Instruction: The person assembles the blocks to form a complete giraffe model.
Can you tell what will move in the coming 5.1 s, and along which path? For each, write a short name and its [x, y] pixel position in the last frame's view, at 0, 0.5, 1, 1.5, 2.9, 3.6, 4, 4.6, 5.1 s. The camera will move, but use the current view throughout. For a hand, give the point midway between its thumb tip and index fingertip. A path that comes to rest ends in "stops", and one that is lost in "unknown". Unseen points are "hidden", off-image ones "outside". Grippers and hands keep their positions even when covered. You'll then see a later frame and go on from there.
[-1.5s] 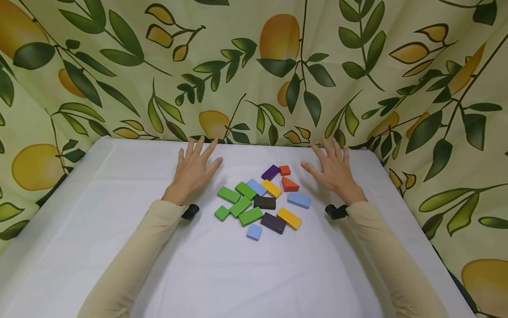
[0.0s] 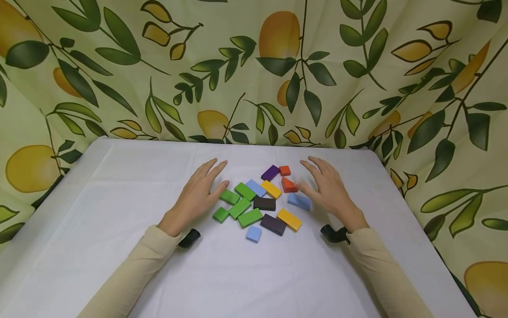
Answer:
green rectangular block: [250, 217] [250, 217] [250, 217] [250, 217] [247, 221] [248, 228] [251, 230] stops
dark purple rectangular block: [273, 224] [273, 224] [273, 224] [273, 224] [273, 222] [270, 217] [269, 217] [266, 217] [262, 218]
left hand: [228, 172] [235, 179] [243, 188] [251, 200] [247, 223] [247, 231] [250, 231] [251, 226] [248, 232]
right hand: [303, 173] [297, 182] [285, 197] [278, 206] [275, 227] [272, 220] [273, 220] [269, 222] [265, 227]

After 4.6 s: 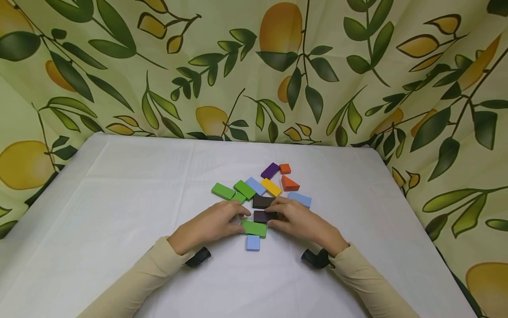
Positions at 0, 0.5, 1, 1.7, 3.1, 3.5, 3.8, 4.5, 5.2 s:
yellow rectangular block: [289, 219] [289, 219] [289, 219] [289, 219] [287, 213] [284, 219] [284, 221] [281, 229] [280, 229]
right hand: [268, 222] [265, 227] [263, 227] [271, 219] [284, 216] [283, 223] [283, 226] [280, 235] [278, 236]

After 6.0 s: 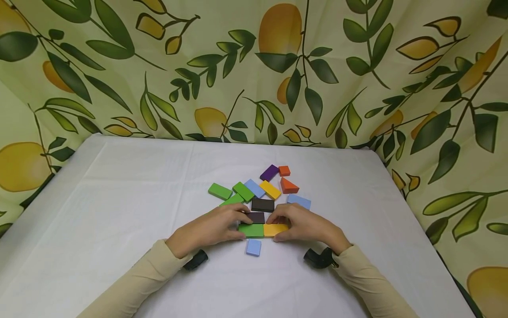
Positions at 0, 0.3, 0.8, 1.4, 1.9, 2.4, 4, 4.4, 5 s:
dark brown rectangular block: [263, 205] [263, 205] [263, 205] [263, 205] [270, 209] [275, 212] [273, 217] stops
right hand: [273, 235] [273, 235] [270, 234] [270, 214] [278, 212] [282, 214] [273, 224] [282, 215] [296, 205]

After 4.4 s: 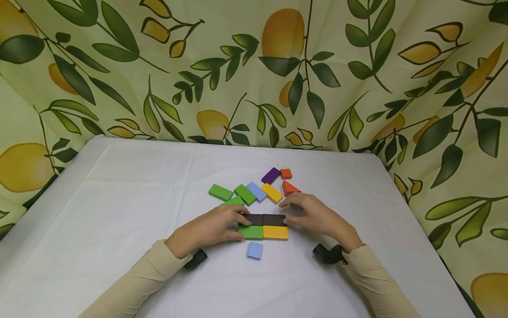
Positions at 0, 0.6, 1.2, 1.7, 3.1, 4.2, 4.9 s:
light blue rectangular block: [304, 204] [303, 204] [301, 208] [297, 211] [290, 238] [287, 253] [284, 253]
right hand: [284, 217] [298, 208] [298, 208] [295, 211] [288, 237] [286, 249] [285, 235]

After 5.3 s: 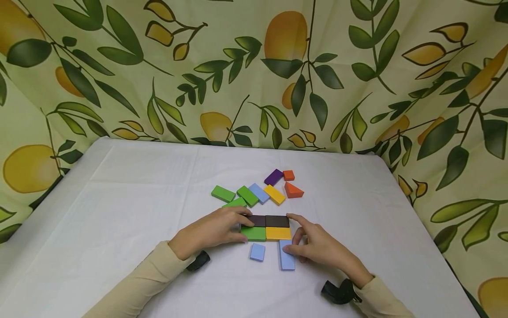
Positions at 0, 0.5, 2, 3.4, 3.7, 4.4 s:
green rectangular block: [237, 203] [237, 203] [237, 203] [230, 210] stops
left hand: [252, 236] [254, 233] [253, 229] [234, 212] stops

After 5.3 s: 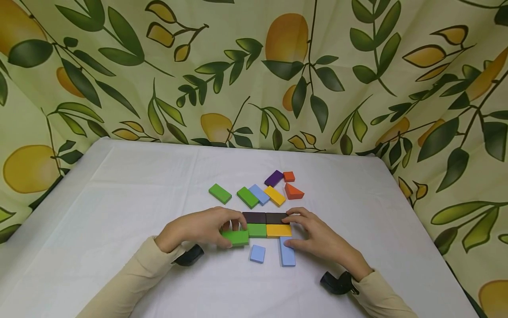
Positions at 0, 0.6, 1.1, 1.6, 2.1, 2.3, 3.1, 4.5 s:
green rectangular block: [235, 238] [235, 251] [238, 255] [241, 255] [245, 252] [246, 251] stops
left hand: [238, 241] [238, 255] [243, 260] [243, 261] [247, 256] [249, 256] [254, 254] [265, 259]

